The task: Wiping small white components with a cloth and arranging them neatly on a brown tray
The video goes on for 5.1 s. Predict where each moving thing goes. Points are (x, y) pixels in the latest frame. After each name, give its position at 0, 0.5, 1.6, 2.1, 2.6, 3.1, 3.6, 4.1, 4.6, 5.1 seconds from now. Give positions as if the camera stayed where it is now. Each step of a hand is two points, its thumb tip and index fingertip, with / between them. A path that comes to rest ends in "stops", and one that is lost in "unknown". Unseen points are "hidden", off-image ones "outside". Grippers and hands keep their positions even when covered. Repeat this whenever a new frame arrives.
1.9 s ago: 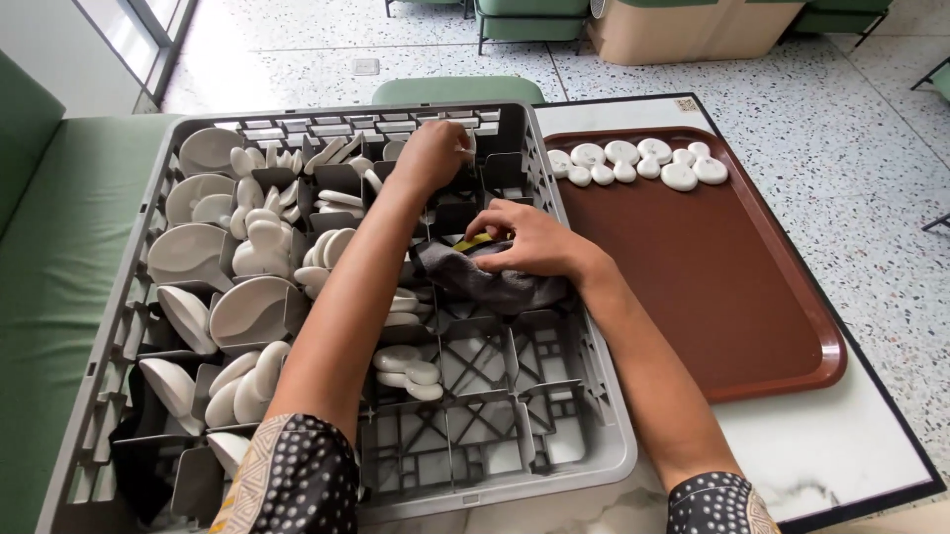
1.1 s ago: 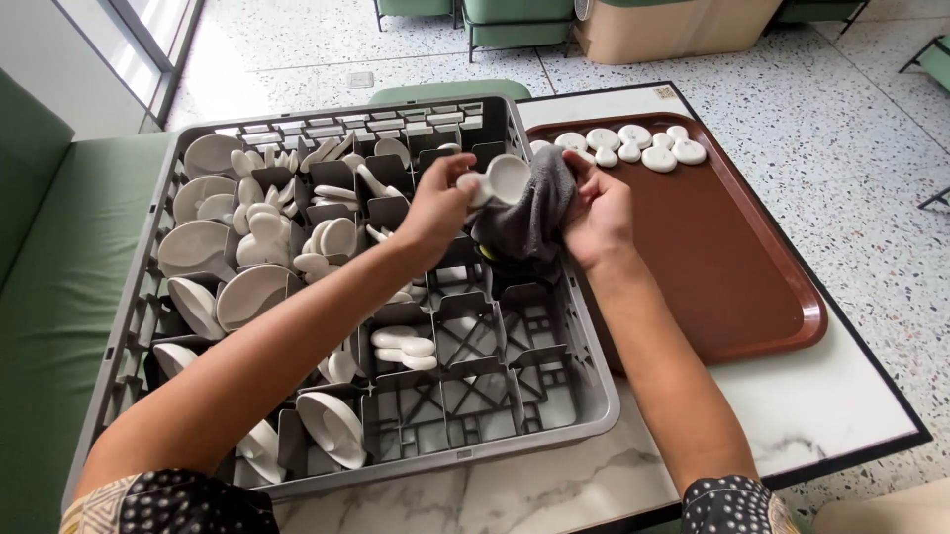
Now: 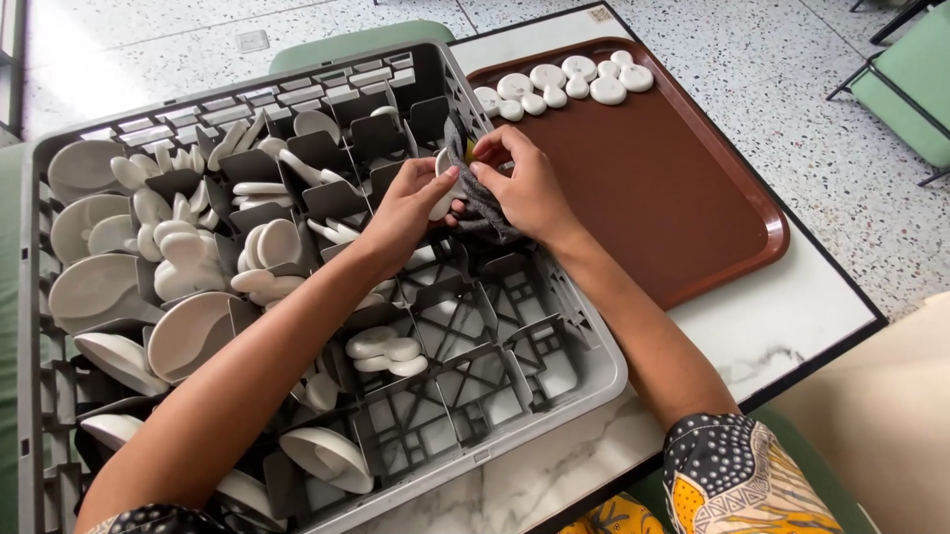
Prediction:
small white figure-eight ceramic dish: (444, 184) (440, 179) (442, 187) (444, 180) (427, 158) (439, 156) (447, 153) (443, 171) (444, 159) (449, 150)
dark grey and yellow cloth: (479, 190) (476, 190) (476, 193) (479, 188) (460, 178) (469, 181) (475, 179) stops
left hand: (454, 166)/(447, 167) (449, 164)/(444, 165) (453, 170)/(448, 170) (444, 175)/(445, 163) (442, 183)/(434, 142) (452, 185)/(426, 176) (455, 188)/(428, 173) (450, 186)/(431, 170) (448, 185)/(427, 175) (452, 187)/(427, 177)
right hand: (472, 165)/(475, 152) (470, 161)/(480, 149) (471, 173)/(481, 154) (473, 164)/(482, 148) (450, 136)/(456, 148) (464, 152)/(461, 133) (471, 132)/(471, 140) (453, 147)/(463, 142) (457, 167)/(466, 150) (473, 157)/(481, 160)

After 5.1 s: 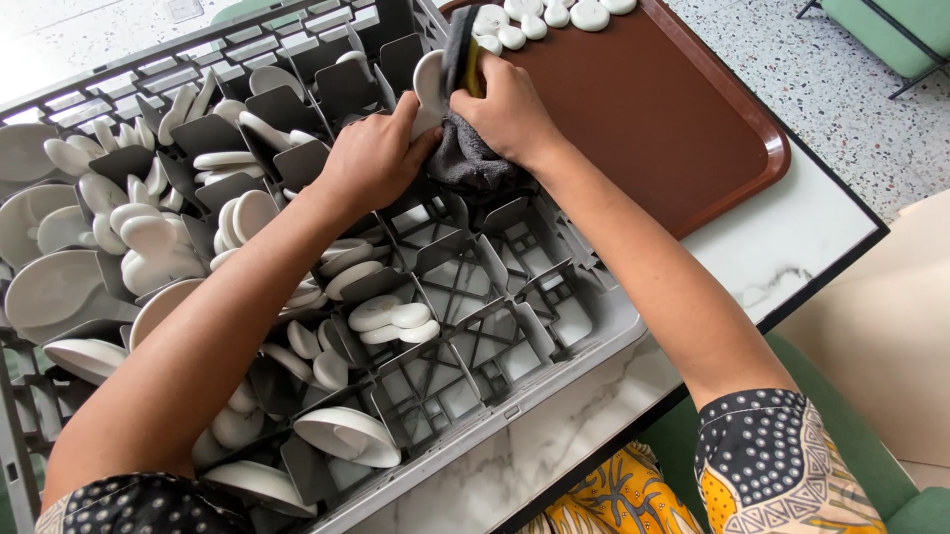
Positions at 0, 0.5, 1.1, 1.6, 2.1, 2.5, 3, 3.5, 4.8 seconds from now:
small white figure-eight ceramic dish: (429, 90) (432, 96) (427, 98) (432, 98) (432, 95) (428, 117) (427, 100) (434, 97) (427, 105)
right hand: (458, 95)/(467, 96) (462, 96)/(468, 104) (459, 101)/(456, 94) (467, 91)/(476, 102) (461, 85)/(469, 99) (441, 80)/(450, 78) (451, 91)/(462, 97) (467, 88)/(469, 99) (442, 76)/(453, 81)

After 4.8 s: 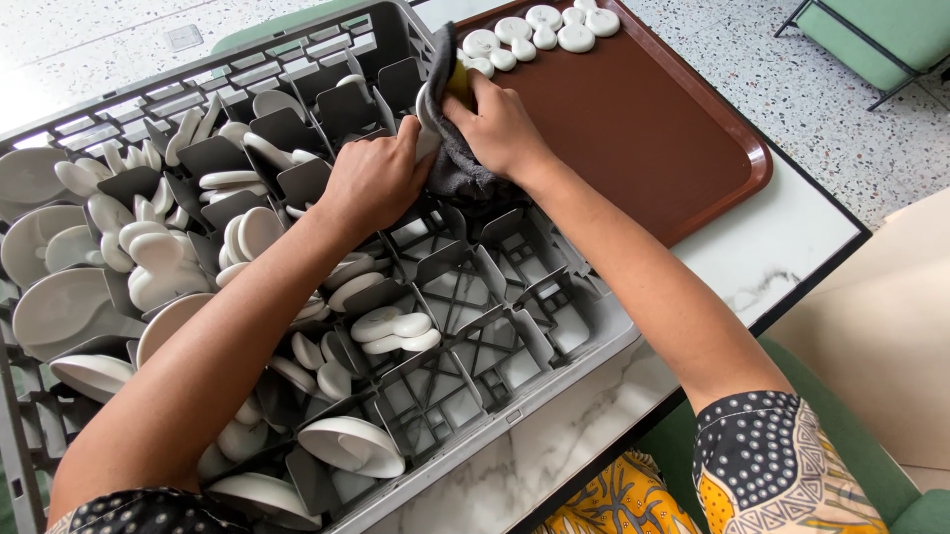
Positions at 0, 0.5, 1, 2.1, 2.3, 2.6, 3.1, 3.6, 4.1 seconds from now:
small white figure-eight ceramic dish: (425, 123) (422, 131) (428, 118) (429, 118) (423, 135) (429, 113) (423, 116) (420, 117) (425, 101)
left hand: (433, 152)/(409, 145) (433, 149)/(408, 147) (436, 150)/(408, 143) (439, 152)/(410, 147) (437, 149)/(411, 146) (434, 145)/(410, 142) (430, 141)/(411, 136) (423, 142)/(409, 132) (426, 136)/(411, 123)
right hand: (439, 96)/(449, 100) (439, 120)/(447, 108) (458, 115)/(462, 120) (462, 113)/(468, 119) (439, 121)/(446, 103) (454, 89)/(458, 102) (435, 100)/(449, 98) (437, 119)/(444, 99) (466, 104)/(462, 108)

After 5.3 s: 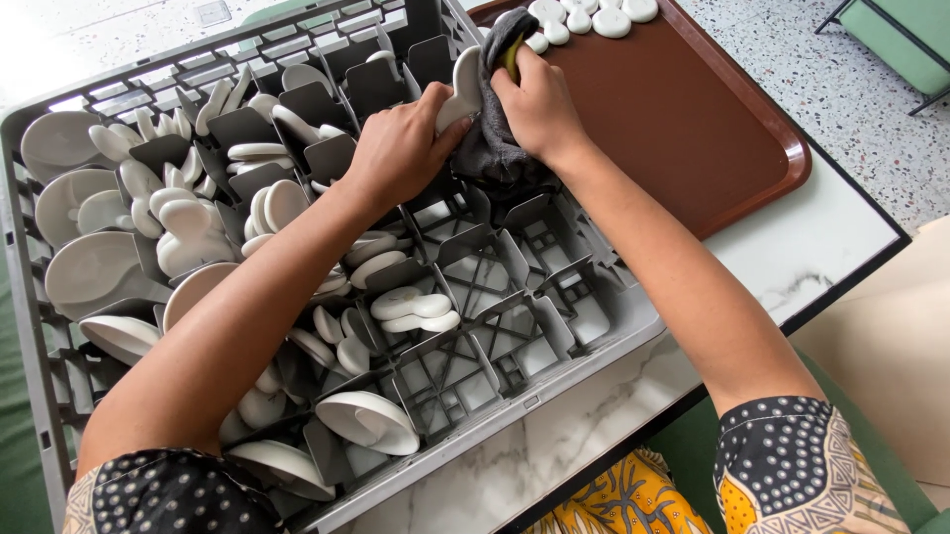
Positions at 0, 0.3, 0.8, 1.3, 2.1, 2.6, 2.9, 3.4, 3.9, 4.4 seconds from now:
small white figure-eight ceramic dish: (463, 88) (460, 86) (463, 86) (456, 88) (455, 87) (448, 88) (460, 92) (453, 102) (440, 93) (457, 88)
left hand: (468, 123)/(446, 103) (459, 121)/(440, 102) (464, 121)/(442, 106) (456, 117)/(439, 101) (458, 120)/(437, 107) (460, 116)/(439, 110) (467, 122)/(442, 109) (468, 125)/(442, 116) (454, 97)/(444, 112) (453, 102)/(450, 110)
right hand: (499, 70)/(509, 88) (482, 94)/(489, 76) (494, 62)/(502, 81) (476, 89)/(479, 70) (478, 77)/(482, 69) (476, 99)/(485, 76) (490, 64)/(502, 81) (468, 79)/(494, 86) (464, 99)/(478, 67) (498, 69)/(501, 85)

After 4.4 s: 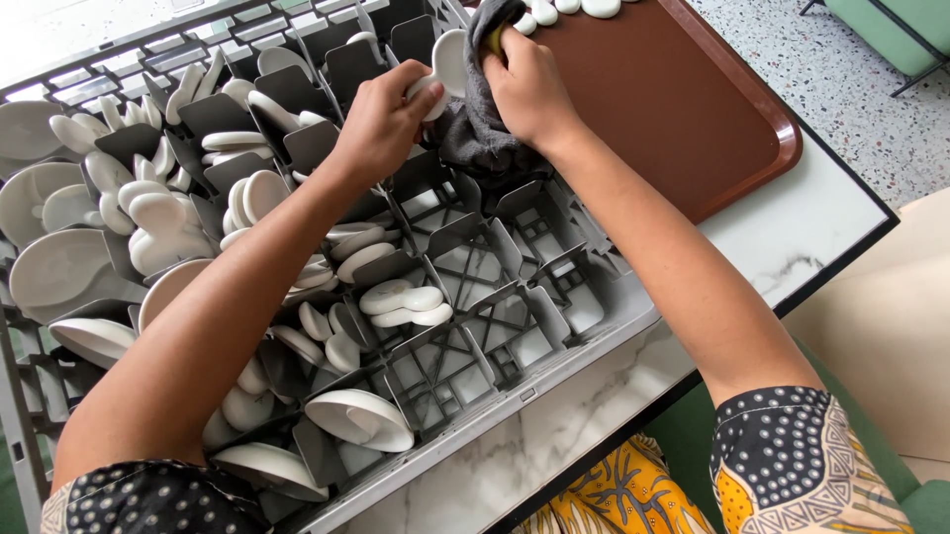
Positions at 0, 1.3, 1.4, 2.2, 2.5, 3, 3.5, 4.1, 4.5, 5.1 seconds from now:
left hand: (440, 86)/(438, 95) (433, 80)/(431, 89) (429, 73)/(427, 81) (445, 95)/(437, 92) (447, 93)/(436, 94) (449, 101)/(431, 99) (444, 107)/(419, 109) (438, 93)/(425, 93) (445, 103)/(426, 99) (442, 101)/(428, 96)
right hand: (487, 50)/(490, 67) (485, 57)/(499, 74) (471, 69)/(472, 57) (463, 71)/(482, 68) (486, 65)/(507, 81) (480, 62)/(498, 83) (469, 90)/(472, 71) (478, 83)/(482, 70) (464, 72)/(474, 59) (459, 73)/(476, 65)

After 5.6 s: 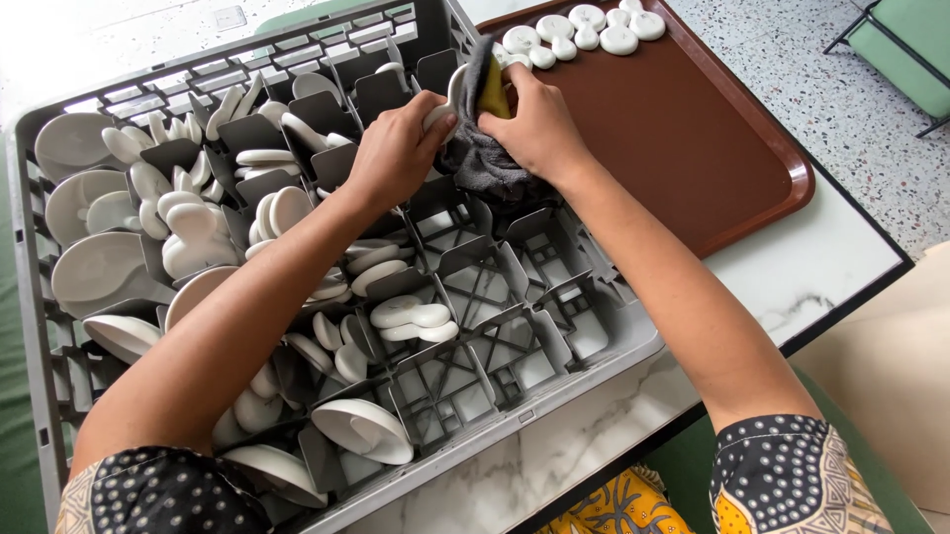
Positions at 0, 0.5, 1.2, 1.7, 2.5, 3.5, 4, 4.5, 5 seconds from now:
small white figure-eight ceramic dish: (451, 101) (465, 104) (452, 99) (463, 103) (455, 108) (460, 100) (455, 99) (450, 95) (390, 98)
dark grey and yellow cloth: (481, 133) (493, 140) (481, 136) (491, 143) (486, 145) (494, 144) (491, 139) (487, 131) (447, 139)
left hand: (452, 118)/(443, 114) (457, 123)/(448, 117) (451, 116)/(444, 111) (453, 121)/(446, 113) (455, 128)/(448, 120) (452, 117)/(450, 118) (449, 115)/(452, 114) (455, 132)/(445, 115) (403, 102)/(400, 101)
right hand: (478, 116)/(492, 93) (500, 105)/(511, 113) (477, 118)/(491, 97) (498, 107)/(511, 115) (473, 121)/(484, 89) (493, 107)/(503, 112) (489, 106)/(497, 108) (497, 81)/(502, 90) (415, 89)/(419, 80)

